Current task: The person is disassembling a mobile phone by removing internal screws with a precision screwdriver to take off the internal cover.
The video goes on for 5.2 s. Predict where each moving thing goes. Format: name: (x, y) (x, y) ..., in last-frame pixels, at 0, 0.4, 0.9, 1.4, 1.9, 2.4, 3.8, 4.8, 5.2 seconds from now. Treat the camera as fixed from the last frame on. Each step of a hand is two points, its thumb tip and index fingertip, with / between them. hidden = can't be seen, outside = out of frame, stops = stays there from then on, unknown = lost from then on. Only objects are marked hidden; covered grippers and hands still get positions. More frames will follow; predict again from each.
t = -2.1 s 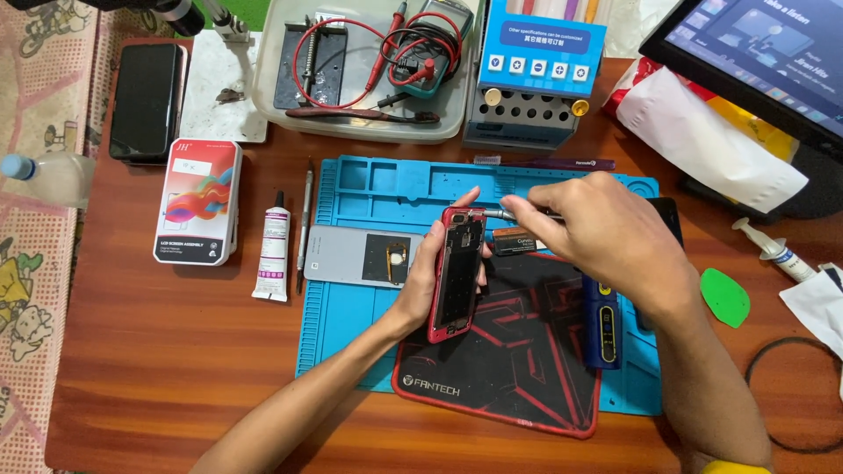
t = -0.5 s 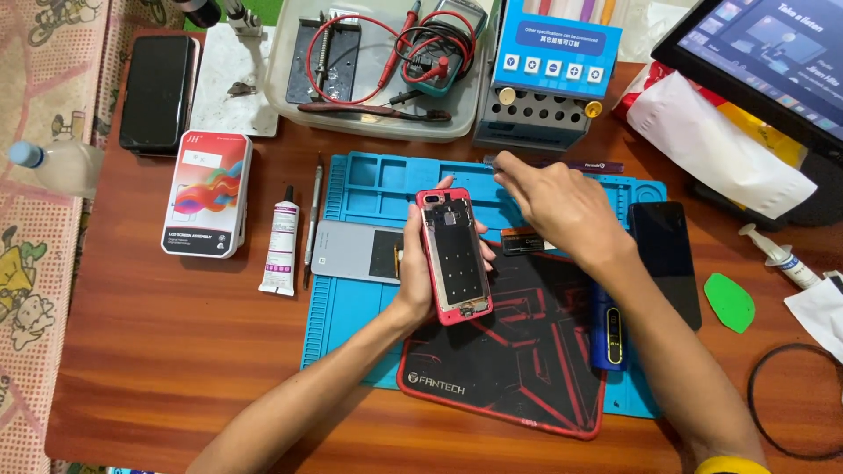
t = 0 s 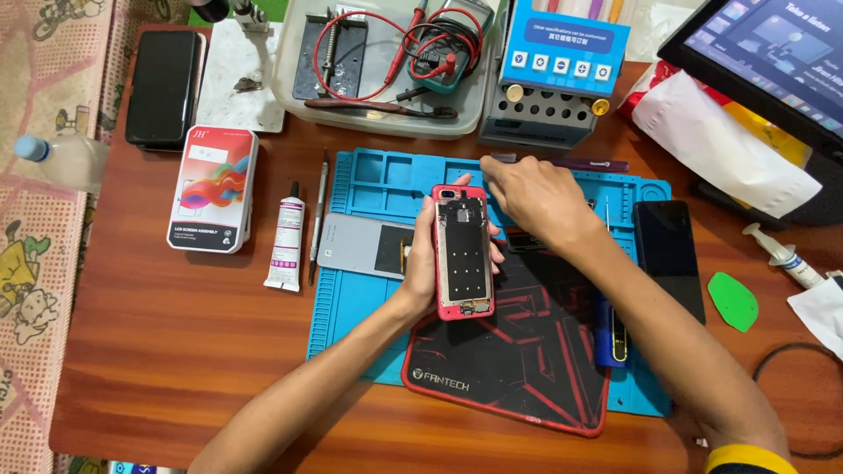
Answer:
silver precision screwdriver: hidden (531, 164) (538, 209) (536, 213) (523, 221) (533, 223) (530, 168) hidden hidden
blue and yellow electric rotary tool: (613, 325) (613, 325) (613, 325) (613, 325) (613, 325) (613, 325) (613, 325) (712, 213) (699, 177)
left hand: (422, 198)/(468, 176) (422, 197)/(470, 177) (431, 201)/(481, 178) (441, 203)/(484, 179) (455, 208)/(487, 179) (455, 207)/(488, 177) (423, 204)/(473, 180) (438, 204)/(478, 177) (438, 203)/(479, 178)
right hand: (494, 177)/(492, 175) (541, 182)/(531, 162) (520, 222)/(517, 206) (505, 221)/(503, 209) (505, 225)/(537, 210) (505, 244)/(525, 203) (529, 183)/(534, 175) (664, 211)/(702, 172) (661, 194)/(702, 161)

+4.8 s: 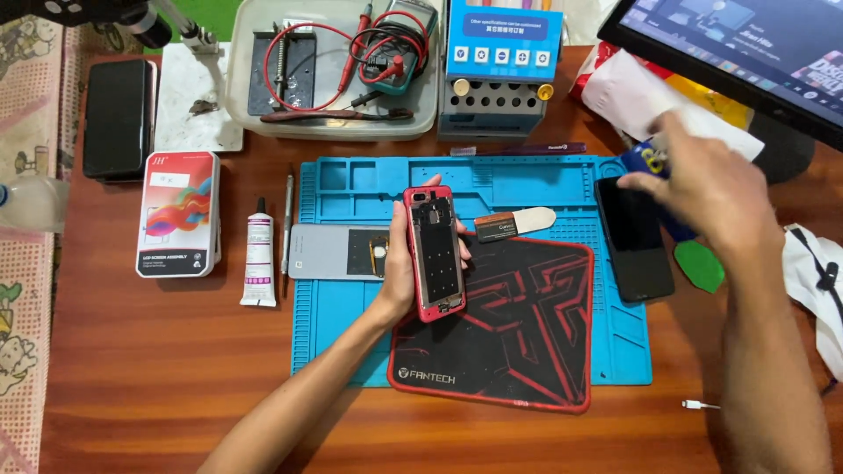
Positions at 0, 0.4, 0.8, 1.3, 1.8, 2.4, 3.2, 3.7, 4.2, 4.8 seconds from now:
silver precision screwdriver: hidden hidden hidden (496, 192) (503, 190) (503, 196) (505, 202) (502, 206) (492, 178) (495, 175)
blue and yellow electric rotary tool: (659, 182) (647, 149) (631, 146) (654, 164) stops
right hand: (619, 186)/(650, 144) (618, 170)/(652, 134) (627, 155)/(643, 136) (494, 204)/(495, 192) (473, 202)/(473, 190) (472, 204)/(471, 193) (474, 219)/(498, 197) (482, 212)/(505, 202) (482, 196)/(489, 179) (470, 175)/(467, 171)

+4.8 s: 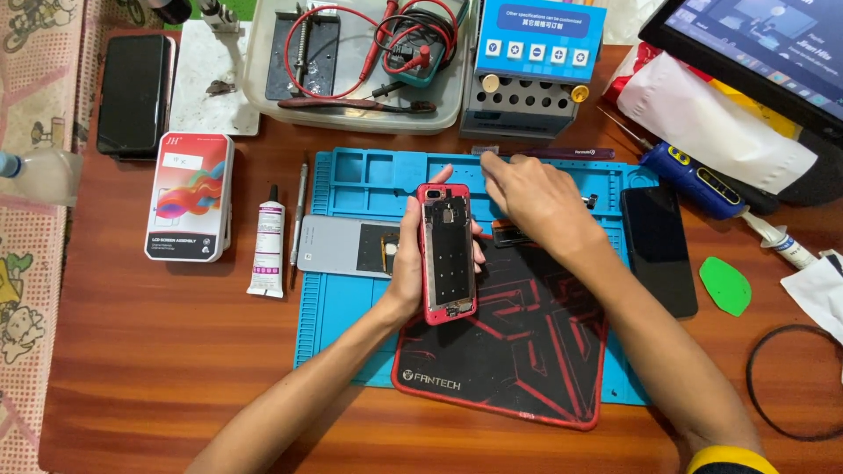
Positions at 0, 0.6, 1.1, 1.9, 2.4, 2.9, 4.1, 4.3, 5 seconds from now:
silver precision screwdriver: (522, 181) (526, 178) (535, 206) (530, 211) (529, 213) (517, 218) (528, 218) (527, 218) (511, 153)
left hand: (406, 200)/(452, 171) (401, 195)/(474, 201) (406, 194)/(478, 209) (407, 196)/(478, 212) (406, 197)/(479, 213) (424, 207)/(485, 214) (420, 210)/(477, 211) stops
right hand: (493, 177)/(489, 172) (519, 180)/(503, 159) (524, 216)/(522, 203) (516, 222)/(512, 212) (515, 225)/(509, 213) (512, 206)/(572, 239) (508, 234)/(523, 200) (514, 219)/(542, 219) (503, 165)/(517, 157)

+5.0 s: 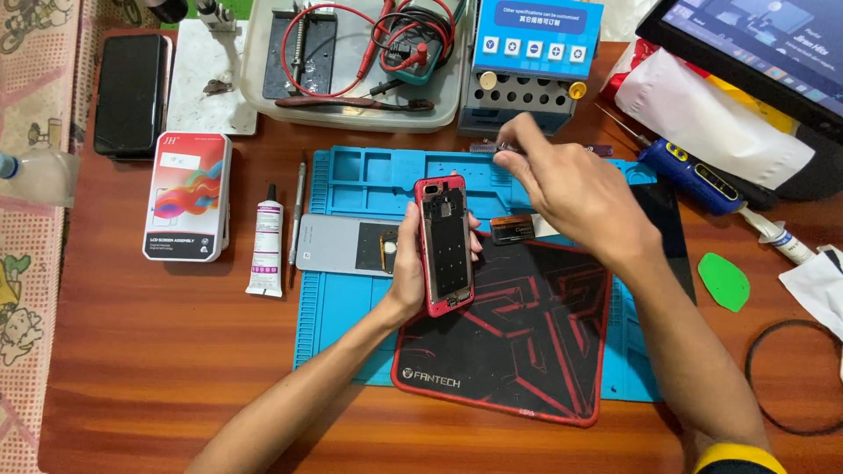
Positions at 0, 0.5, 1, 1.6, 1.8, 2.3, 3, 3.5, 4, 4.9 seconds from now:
red phone with back cover removed: (445, 245) (438, 237) (419, 217) stops
silver precision screwdriver: (508, 149) hidden hidden (522, 210) (521, 209) (522, 210) (508, 215) (518, 218) (504, 218) hidden
left hand: (412, 205)/(472, 209) (398, 196)/(468, 207) (423, 210)/(444, 193) (447, 217)/(438, 188) (446, 217)/(436, 188) (447, 216)/(438, 189) (451, 221)/(449, 191) stops
right hand: (500, 161)/(514, 153) (492, 175)/(482, 173) (528, 190)/(510, 173) (513, 222)/(508, 212) (512, 221)/(509, 211) (513, 221)/(509, 213) (502, 214)/(536, 208) (507, 227)/(523, 214) (510, 212)/(528, 227) (493, 173)/(492, 170)

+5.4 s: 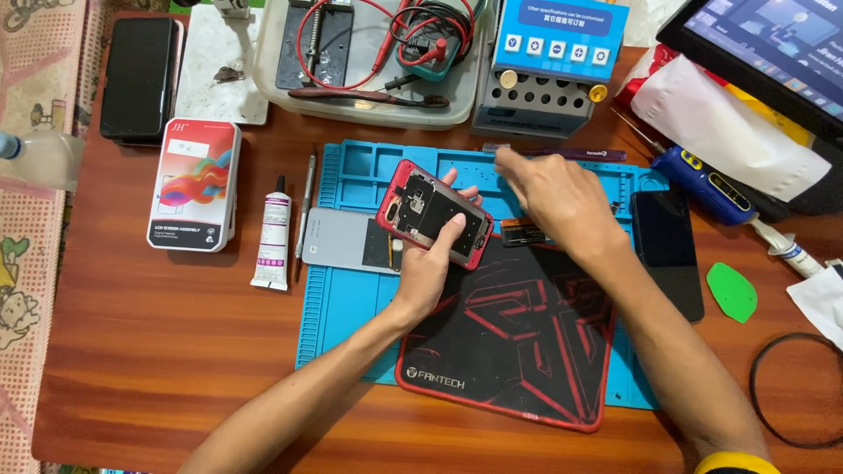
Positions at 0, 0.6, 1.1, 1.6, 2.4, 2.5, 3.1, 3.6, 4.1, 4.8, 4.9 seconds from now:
red phone with back cover removed: (435, 215) (424, 211) (423, 211) (424, 211) (433, 216) (433, 216) (432, 216) (431, 215) (420, 216) stops
silver precision screwdriver: hidden (545, 199) (544, 190) (543, 190) (534, 198) (541, 201) (530, 200) (540, 201) (512, 150) (526, 184) (528, 189)
left hand: (464, 219)/(451, 173) (452, 207)/(415, 157) (454, 211)/(411, 160) (456, 210)/(412, 159) (461, 215)/(429, 160) (463, 216)/(433, 160) (462, 216)/(428, 161) (460, 213)/(424, 162) (446, 208)/(416, 167) (447, 212)/(444, 184) (445, 211)/(442, 184)
right hand: (511, 172)/(501, 166) (546, 216)/(540, 185) (529, 200)/(529, 184) (527, 200)/(526, 185) (529, 201)/(563, 208) (534, 210)/(555, 196) (523, 195)/(563, 212) (517, 210)/(533, 192) (517, 170)/(520, 165) (527, 168)/(520, 169) (536, 181)/(529, 181)

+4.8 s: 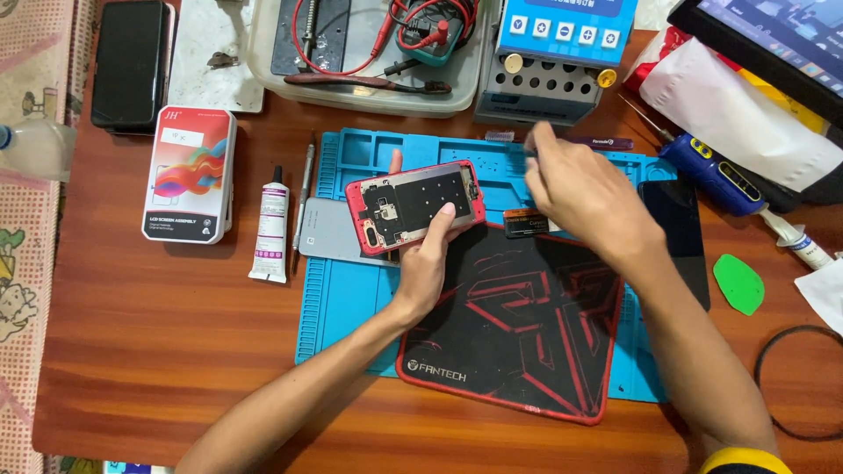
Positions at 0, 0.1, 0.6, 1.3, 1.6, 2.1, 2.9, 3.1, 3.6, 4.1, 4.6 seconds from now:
silver precision screwdriver: (531, 174) (533, 179) (544, 206) (540, 209) (538, 211) (518, 210) (526, 180) (528, 173) (532, 155) (541, 211) (537, 209)
left hand: (449, 203)/(446, 174) (447, 202)/(444, 174) (448, 210)/(433, 178) (451, 212)/(418, 172) (452, 212)/(416, 171) (453, 214)/(423, 172) (448, 208)/(438, 175) (449, 203)/(437, 165) (450, 206)/(451, 184) (451, 211)/(432, 179) (451, 212)/(437, 180)
right hand: (532, 158)/(525, 159) (542, 171)/(534, 171) (526, 223)/(525, 206) (519, 215)/(528, 213) (523, 218)/(551, 212) (512, 211)/(544, 205) (513, 169)/(514, 165) (512, 169)/(512, 172) (545, 176)/(535, 161) (532, 228)/(535, 207) (520, 220)/(518, 208)

